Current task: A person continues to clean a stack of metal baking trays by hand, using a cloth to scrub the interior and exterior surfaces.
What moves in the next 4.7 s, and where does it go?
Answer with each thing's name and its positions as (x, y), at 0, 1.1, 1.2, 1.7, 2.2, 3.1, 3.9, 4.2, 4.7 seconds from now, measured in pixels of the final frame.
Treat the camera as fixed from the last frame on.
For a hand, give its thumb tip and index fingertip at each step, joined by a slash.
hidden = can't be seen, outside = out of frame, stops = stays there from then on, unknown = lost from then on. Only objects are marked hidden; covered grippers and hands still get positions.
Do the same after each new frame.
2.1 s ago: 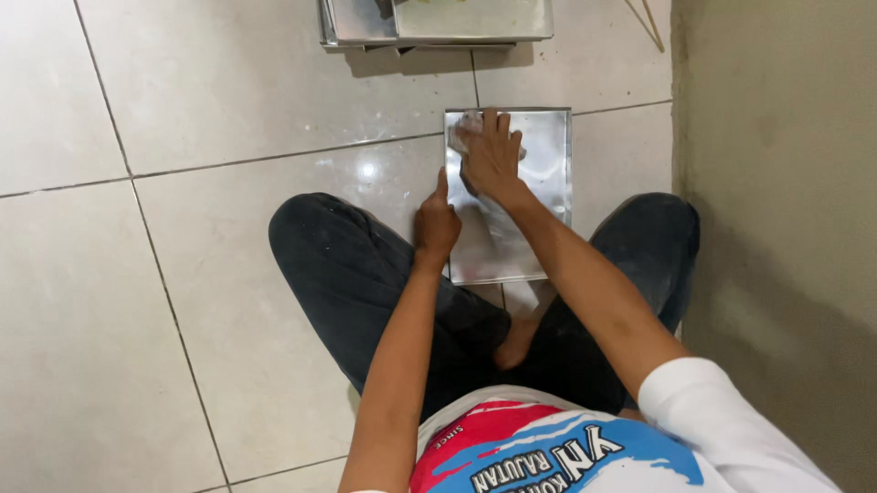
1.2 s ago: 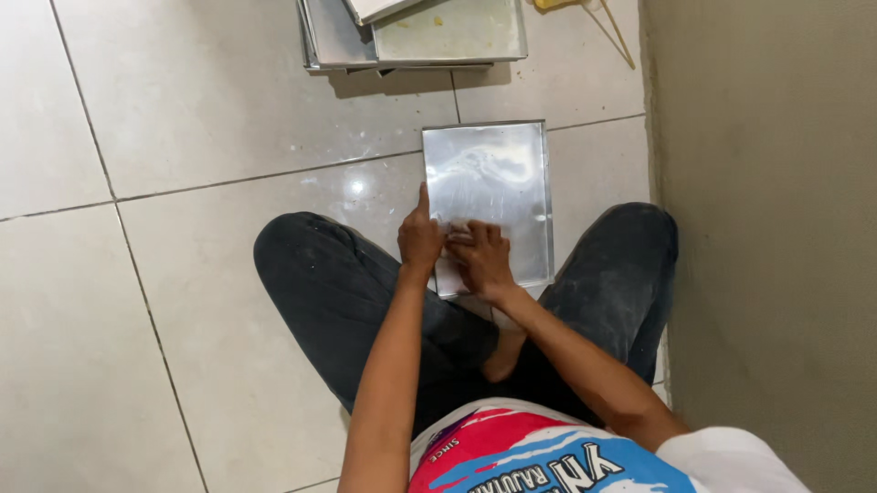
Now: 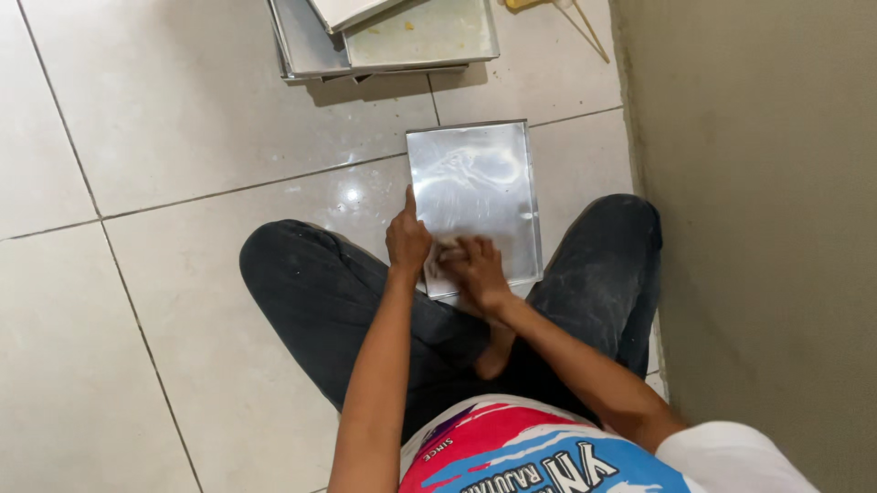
shiny rectangular metal baking tray: (476, 208) (456, 185) (452, 178) (460, 177) stops
white checkered cloth: (455, 256) (546, 162) (548, 169) (537, 172) (526, 179) (518, 188) stops
left hand: (418, 225)/(408, 188) (435, 238)/(389, 212) (456, 248)/(401, 224) (452, 201)/(434, 167) (453, 203)/(431, 169) (460, 200)/(445, 170) (476, 188)/(465, 158) (483, 163)/(467, 133) (440, 211)/(452, 190)
right hand: (457, 278)/(446, 268) (556, 146)/(554, 128) (563, 156)/(559, 136) (554, 163)/(547, 145) (537, 166)/(532, 154) (521, 177)/(518, 163) stops

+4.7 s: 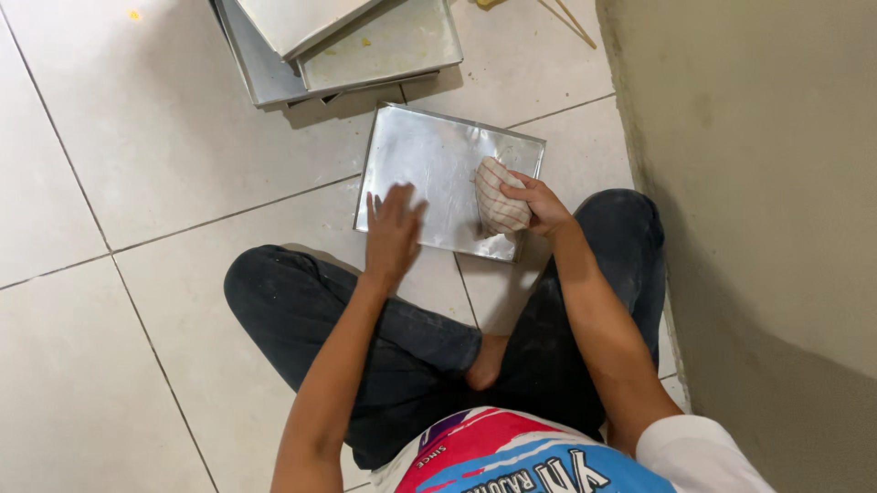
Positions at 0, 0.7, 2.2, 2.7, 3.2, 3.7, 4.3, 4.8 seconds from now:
shiny rectangular metal baking tray: (448, 182) (448, 182) (458, 211) stops
white checkered cloth: (500, 196) (487, 206) (460, 165) (391, 212) (394, 233) (382, 192) (434, 191) (491, 183)
left hand: (419, 223)/(427, 202) (464, 220)/(443, 192) (370, 252)/(360, 205) (371, 250)/(362, 207) (373, 242)/(362, 205) stops
right hand: (499, 185)/(498, 170) (501, 187)/(477, 185) (441, 183)/(450, 158) (396, 241)/(377, 224) (405, 256)/(399, 249) (367, 213)/(363, 197) (417, 217)/(417, 190) (478, 202)/(486, 175)

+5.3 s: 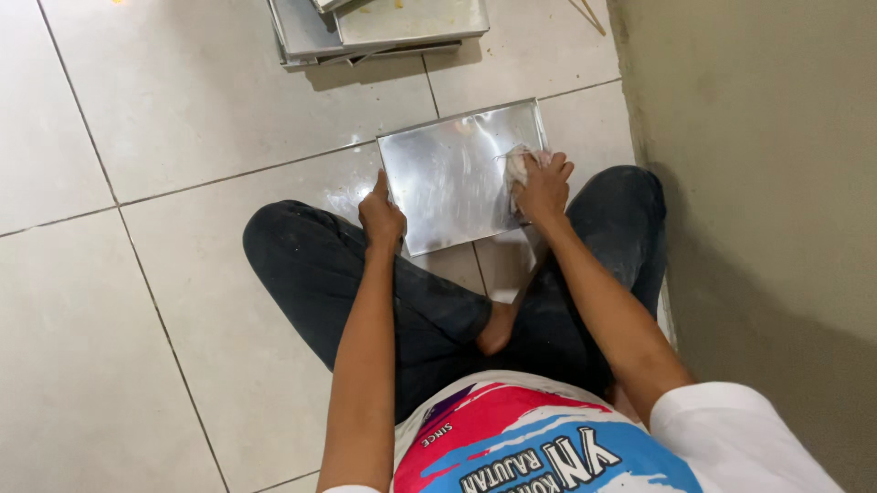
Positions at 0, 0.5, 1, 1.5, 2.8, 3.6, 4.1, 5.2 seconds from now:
white checkered cloth: (526, 168) (418, 146) (474, 150) (457, 146) (484, 163) (495, 108) (440, 151) (458, 107)
left hand: (387, 205)/(378, 172) (392, 211)/(379, 173) (400, 215)/(407, 182) (391, 216)/(368, 177) (398, 218)/(365, 180) (409, 193)/(412, 170) (401, 199)/(405, 172) (399, 210)/(405, 185)
right hand: (516, 187)/(526, 158) (413, 171)/(407, 152) (462, 177)/(462, 150) (443, 169)/(441, 144) (474, 189)/(472, 162) (480, 125)/(491, 106) (435, 177)/(430, 166) (446, 134)/(442, 107)

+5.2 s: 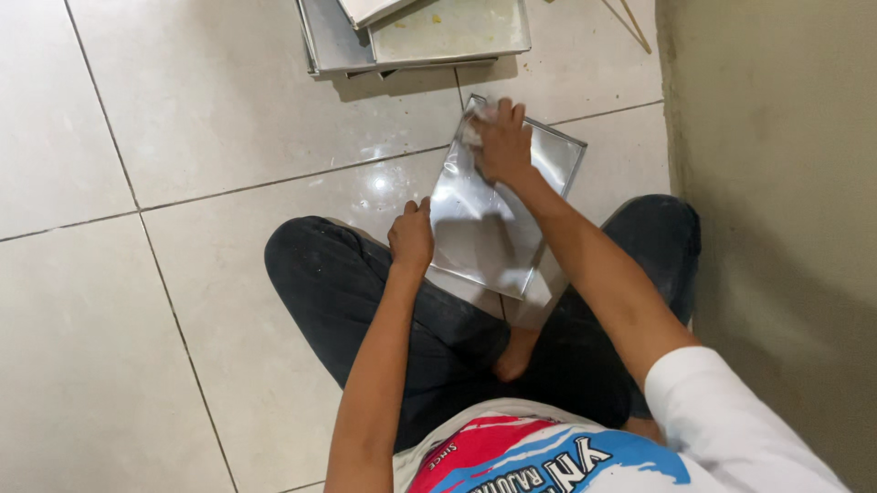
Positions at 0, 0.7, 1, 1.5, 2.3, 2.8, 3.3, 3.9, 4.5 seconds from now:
white checkered cloth: (486, 123) (493, 122) (455, 245) (477, 133) (503, 163) (489, 147) (436, 169) (439, 162) (485, 165)
left hand: (419, 227)/(426, 201) (421, 228)/(428, 202) (424, 227)/(427, 196) (428, 230)/(434, 201) (432, 223)/(429, 187) (480, 255)/(468, 243) (407, 210)/(410, 185) (408, 215)/(408, 188) (416, 215)/(413, 188)
right hand: (472, 151)/(470, 122) (477, 149)/(476, 118) (445, 264)/(452, 268) (467, 166)/(462, 133) (490, 188)/(494, 161) (484, 175)/(480, 149) (431, 190)/(425, 185) (429, 178)/(427, 182) (475, 190)/(475, 170)

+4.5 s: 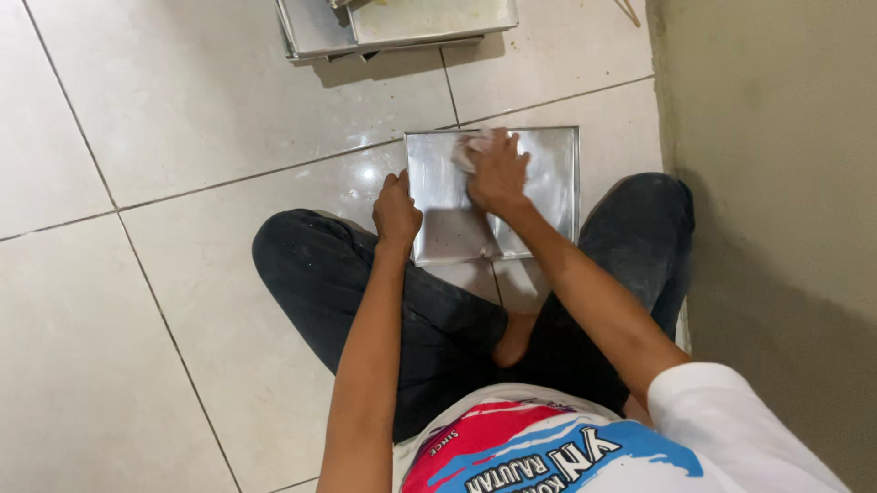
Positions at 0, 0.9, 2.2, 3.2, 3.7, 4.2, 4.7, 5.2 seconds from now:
white checkered cloth: (478, 149) (517, 150) (444, 161) (553, 185) (428, 149) (434, 166) (448, 226) (434, 205)
left hand: (409, 203)/(405, 175) (410, 208)/(402, 179) (406, 204)/(400, 179) (407, 201)/(399, 178) (405, 184)/(407, 185) (406, 198)/(402, 181) stops
right hand: (469, 176)/(468, 154) (498, 170)/(505, 151) (435, 177)/(436, 163) (542, 204)/(556, 187) (418, 175)/(408, 161) (428, 192)/(426, 183) (441, 254)/(441, 259) (432, 223)/(434, 226)

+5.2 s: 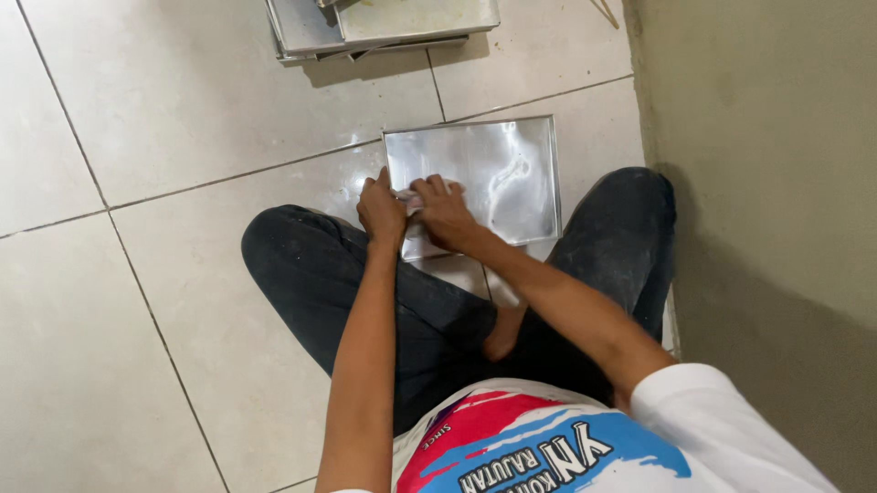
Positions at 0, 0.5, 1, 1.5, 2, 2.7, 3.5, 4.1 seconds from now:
shiny rectangular metal baking tray: (474, 188) (482, 151) (492, 184) (494, 190) (490, 181) (488, 162) (491, 181) (491, 180)
white checkered cloth: (421, 200) (474, 139) (454, 164) (526, 117) (436, 130) (440, 120) (435, 126) (428, 151)
left hand: (395, 194)/(384, 167) (452, 239)/(404, 202) (432, 208)/(424, 175) (436, 219)/(428, 184) (441, 226)/(423, 193) (389, 190)/(393, 175) (403, 206)/(404, 165) (406, 206)/(403, 170)
right hand: (419, 218)/(421, 220) (471, 166)/(465, 147) (444, 176)/(449, 183) (515, 136)/(520, 126) (435, 149)/(433, 149) (436, 145)/(440, 140) (434, 149)/(424, 133) (430, 176)/(428, 169)

